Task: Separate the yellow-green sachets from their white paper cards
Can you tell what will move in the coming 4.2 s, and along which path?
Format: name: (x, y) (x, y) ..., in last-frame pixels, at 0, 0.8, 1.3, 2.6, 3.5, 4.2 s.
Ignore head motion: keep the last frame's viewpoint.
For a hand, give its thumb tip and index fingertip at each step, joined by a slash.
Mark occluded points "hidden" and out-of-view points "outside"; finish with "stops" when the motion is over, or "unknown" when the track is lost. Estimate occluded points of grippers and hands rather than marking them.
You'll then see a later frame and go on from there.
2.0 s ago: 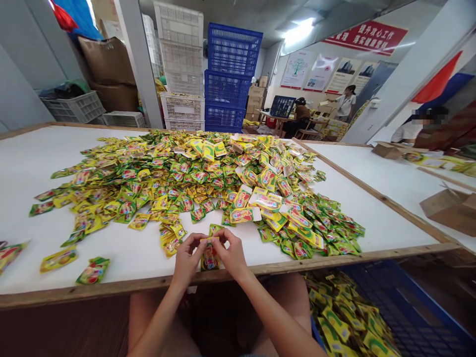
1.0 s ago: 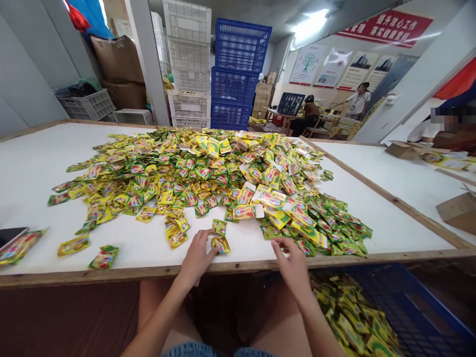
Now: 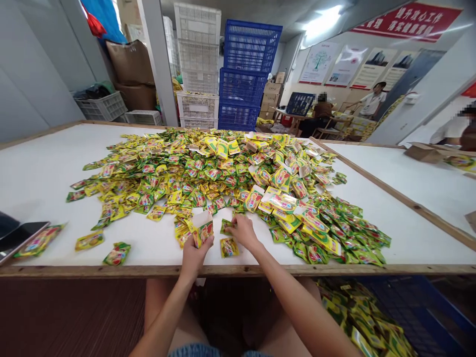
yellow-green carton with white flap: (203, 232) (208, 238) (214, 241) (211, 240) (213, 245) (213, 248)
small stack of green and yellow sachets: (228, 230) (231, 248) (236, 232) (223, 227) (207, 231) (210, 236)
left hand: (213, 238)/(210, 232) (215, 238)/(215, 233) (220, 246)/(221, 242) (221, 243)/(219, 243) (225, 249)/(222, 248) (225, 249)/(222, 251)
right hand: (227, 226)/(232, 224) (229, 240)/(231, 242) (244, 223)/(243, 224) (234, 222)/(232, 218) (223, 223)/(219, 221) (224, 230)/(218, 230)

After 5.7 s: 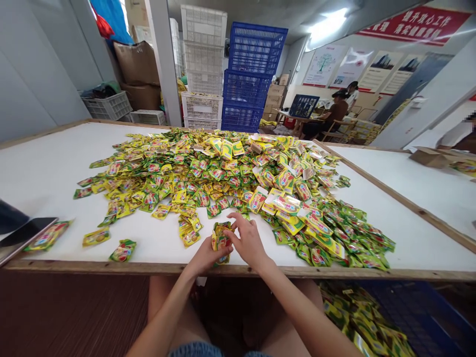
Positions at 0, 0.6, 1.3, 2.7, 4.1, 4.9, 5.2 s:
left hand: (233, 248)/(232, 242) (234, 254)/(233, 239) (226, 241)/(226, 237) (227, 241)/(229, 238) (214, 235)/(211, 227) stops
right hand: (228, 230)/(226, 225) (225, 239)/(228, 242) (235, 234)/(231, 237) (320, 239)/(321, 238) (218, 223)/(217, 215) (213, 204)/(214, 197) (208, 199)/(211, 187)

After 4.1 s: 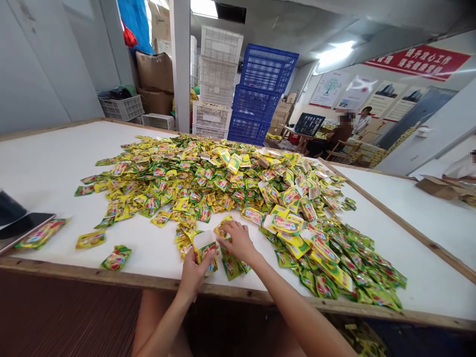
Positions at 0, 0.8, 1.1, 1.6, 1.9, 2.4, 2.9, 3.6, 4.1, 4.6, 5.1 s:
yellow-green carton with white flap: (206, 252) (209, 252) (208, 249) (206, 253) (207, 250) (209, 252) (210, 253) (233, 261) (235, 258) (237, 259) (241, 262)
small stack of yellow sachets: hidden hidden hidden hidden (251, 236) (259, 257) (257, 260) (250, 267) (259, 262) (271, 258) (248, 244)
left hand: (214, 250)/(211, 241) (217, 252)/(213, 242) (217, 252)/(212, 243) (215, 251)/(210, 241) (216, 253)/(212, 242) (218, 255)/(214, 244) (219, 257)/(214, 246) (244, 271)/(244, 263) (248, 267)/(249, 259) (250, 273)/(249, 263) (254, 276)/(251, 266)
right hand: (219, 237)/(219, 227) (215, 216)/(216, 208) (210, 209)/(214, 197) (236, 233)/(232, 229) (248, 234)/(250, 234) (257, 261)/(257, 253) (255, 261)/(256, 253) (251, 270)/(254, 270) (260, 258)/(259, 256) (268, 259)/(270, 245) (254, 251)/(242, 245)

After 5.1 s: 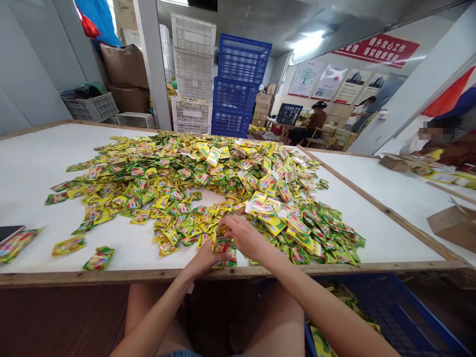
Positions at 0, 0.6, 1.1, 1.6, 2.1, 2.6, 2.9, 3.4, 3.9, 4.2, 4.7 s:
yellow-green carton with white flap: (221, 245) (220, 248) (219, 247) (219, 243) (221, 248) (214, 252) (217, 250) (216, 253) hidden hidden hidden
small stack of yellow sachets: (225, 227) (221, 233) (218, 237) hidden hidden hidden hidden hidden hidden hidden hidden
yellow-green carton with white flap: (263, 207) (263, 207) (263, 207) (263, 207) (263, 207) (263, 207) (263, 207) (263, 207) (263, 207) (254, 207) (195, 234)
left hand: (233, 254)/(231, 247) (230, 254)/(229, 246) (230, 253)/(229, 245) (226, 249)/(227, 241) (218, 242)/(218, 232) (213, 241)/(214, 239) (215, 237)/(215, 234) (214, 247)/(217, 239) (209, 244)/(209, 238) (207, 242)/(206, 232) (193, 232)/(189, 224)
right hand: (230, 233)/(219, 229) (226, 233)/(222, 229) (222, 235)/(218, 236) (221, 242)/(219, 242) (229, 239)/(226, 239) (220, 241)/(217, 240) (220, 235)/(217, 235) (221, 243)/(217, 241) (277, 222)/(279, 210) (250, 215)/(257, 202) (234, 220)/(235, 219)

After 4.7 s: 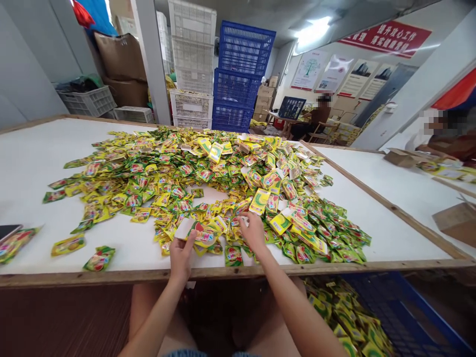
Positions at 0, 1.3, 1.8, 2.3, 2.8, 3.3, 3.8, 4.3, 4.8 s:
yellow-green carton with white flap: (198, 234) (177, 246) (192, 248) (192, 246) (214, 245) (213, 247) (213, 249) (216, 246) (219, 246)
small stack of green sachets: hidden (226, 220) (245, 231) (241, 232) (233, 218) (214, 232) (212, 238) hidden hidden
yellow carton with green swirl: hidden (208, 210) (214, 196) stops
left hand: (195, 232)/(191, 224) (176, 226)/(176, 222) (200, 242)/(197, 236) (200, 243)/(199, 236) (226, 243)/(226, 240) (226, 244)/(224, 242) (226, 246)/(223, 242) (226, 248)/(226, 241) (223, 251)/(224, 239)
right hand: (237, 219)/(238, 218) (227, 220)/(226, 215) (245, 232)/(245, 231) (244, 233)/(247, 231) (239, 218)/(233, 209) (219, 230)/(213, 230) (215, 234)/(211, 235) (217, 242)/(218, 244) (216, 245)/(222, 250)

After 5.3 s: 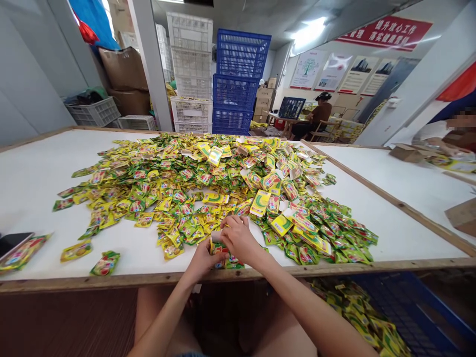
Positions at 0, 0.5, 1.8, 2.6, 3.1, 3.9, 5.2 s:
left hand: (228, 254)/(224, 244) (229, 254)/(226, 241) (225, 253)/(224, 239) (226, 250)/(223, 234) (223, 252)/(222, 234) (221, 247)/(218, 235) (209, 210)/(213, 202)
right hand: (222, 238)/(223, 241) (221, 241)/(223, 243) (220, 243)/(220, 238) (220, 244)/(220, 244) (214, 249)/(221, 250) (228, 237)/(225, 231) (323, 261)/(323, 262)

